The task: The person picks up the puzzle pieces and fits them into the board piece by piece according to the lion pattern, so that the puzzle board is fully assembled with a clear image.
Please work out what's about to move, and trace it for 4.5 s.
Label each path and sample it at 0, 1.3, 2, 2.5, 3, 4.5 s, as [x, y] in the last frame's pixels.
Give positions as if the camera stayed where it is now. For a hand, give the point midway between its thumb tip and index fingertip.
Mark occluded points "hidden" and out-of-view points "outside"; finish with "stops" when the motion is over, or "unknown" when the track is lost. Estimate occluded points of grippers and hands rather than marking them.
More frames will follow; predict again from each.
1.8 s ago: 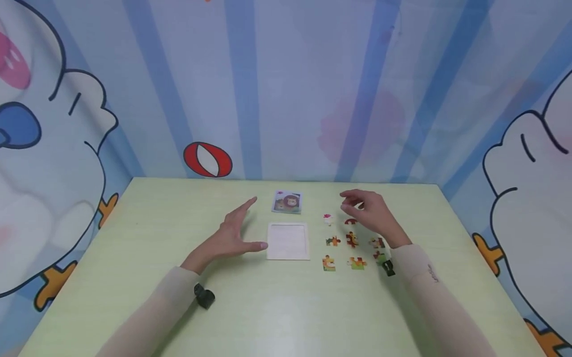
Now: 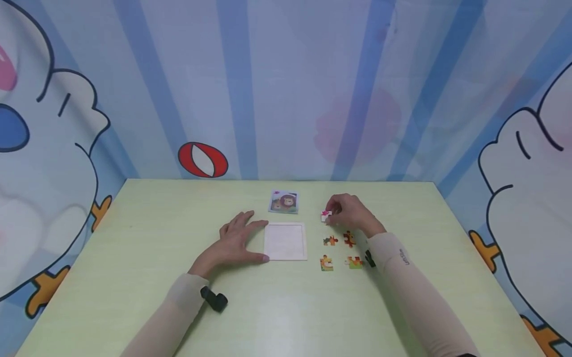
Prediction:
white puzzle piece with pink logo: [326, 216] [294, 224] [284, 229] [279, 231] [273, 230] [273, 231]
right hand: [323, 214] [294, 216] [284, 220] [280, 222] [276, 222] [334, 206]

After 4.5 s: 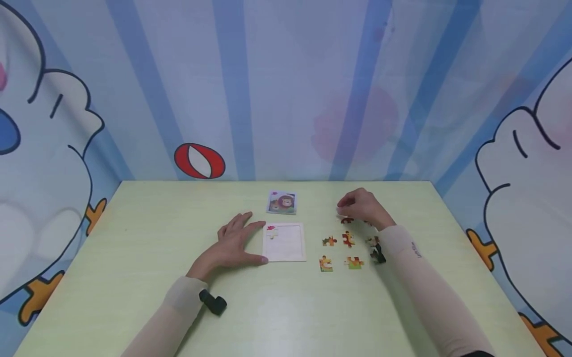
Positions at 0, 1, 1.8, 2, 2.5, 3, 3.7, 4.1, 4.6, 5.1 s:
white puzzle piece with brown mane arc: [346, 219] [337, 217] [313, 217] [309, 218] [300, 221] [290, 225] [282, 229] stops
right hand: [332, 206] [335, 210] [311, 211] [308, 211] [300, 213] [291, 217] [284, 221] stops

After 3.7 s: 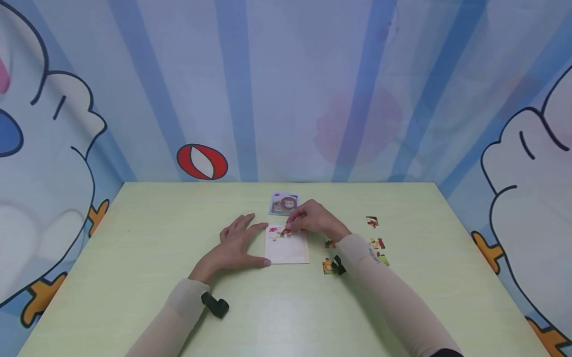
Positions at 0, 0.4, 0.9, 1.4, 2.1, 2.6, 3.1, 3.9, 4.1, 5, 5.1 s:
right hand: [286, 223] [287, 224] [288, 224] [289, 225] [294, 216] [317, 208] [340, 205] [364, 216] [364, 217] [362, 209] [360, 209]

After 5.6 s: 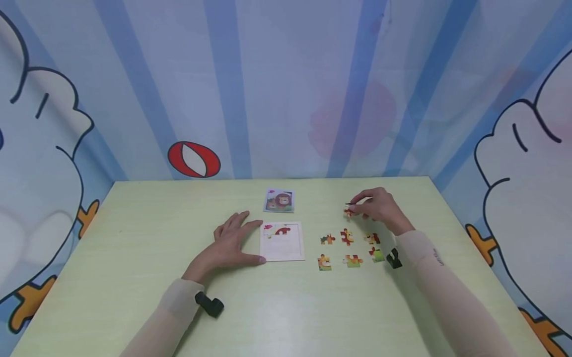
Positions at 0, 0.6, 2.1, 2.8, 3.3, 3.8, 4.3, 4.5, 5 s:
brown and white corner puzzle piece: [350, 211] [334, 212] [300, 223] [292, 230] stops
right hand: [344, 204] [329, 204] [297, 215] [290, 222] [291, 222] [292, 223] [293, 223] [294, 220] [316, 220]

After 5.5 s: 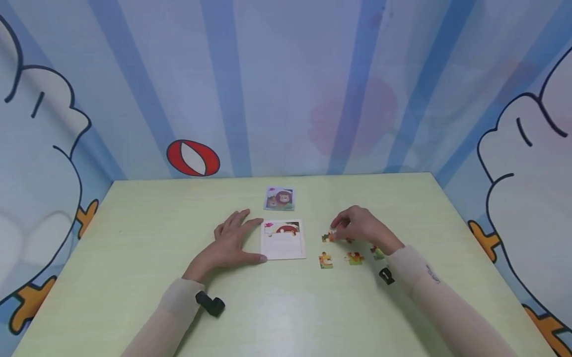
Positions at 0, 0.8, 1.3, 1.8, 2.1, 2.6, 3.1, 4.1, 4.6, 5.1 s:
green and orange puzzle piece: [329, 237] [329, 237] [328, 236] [322, 226] [317, 224] [307, 222] [291, 225] [271, 239] stops
right hand: [327, 228] [326, 230] [327, 230] [321, 220] [316, 218] [307, 215] [291, 216] [274, 230] stops

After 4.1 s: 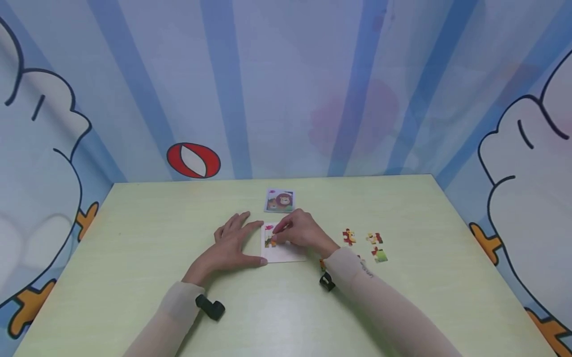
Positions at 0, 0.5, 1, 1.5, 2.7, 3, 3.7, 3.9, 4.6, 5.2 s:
red-brown and yellow puzzle piece: [349, 237] [349, 237] [349, 237] [349, 237] [349, 237] [350, 237] [349, 237] [349, 235] [349, 232] [336, 226]
right hand: [274, 232] [275, 232] [276, 233] [277, 227] [339, 218] [344, 224] [343, 232] [342, 230] [341, 223] [329, 217]

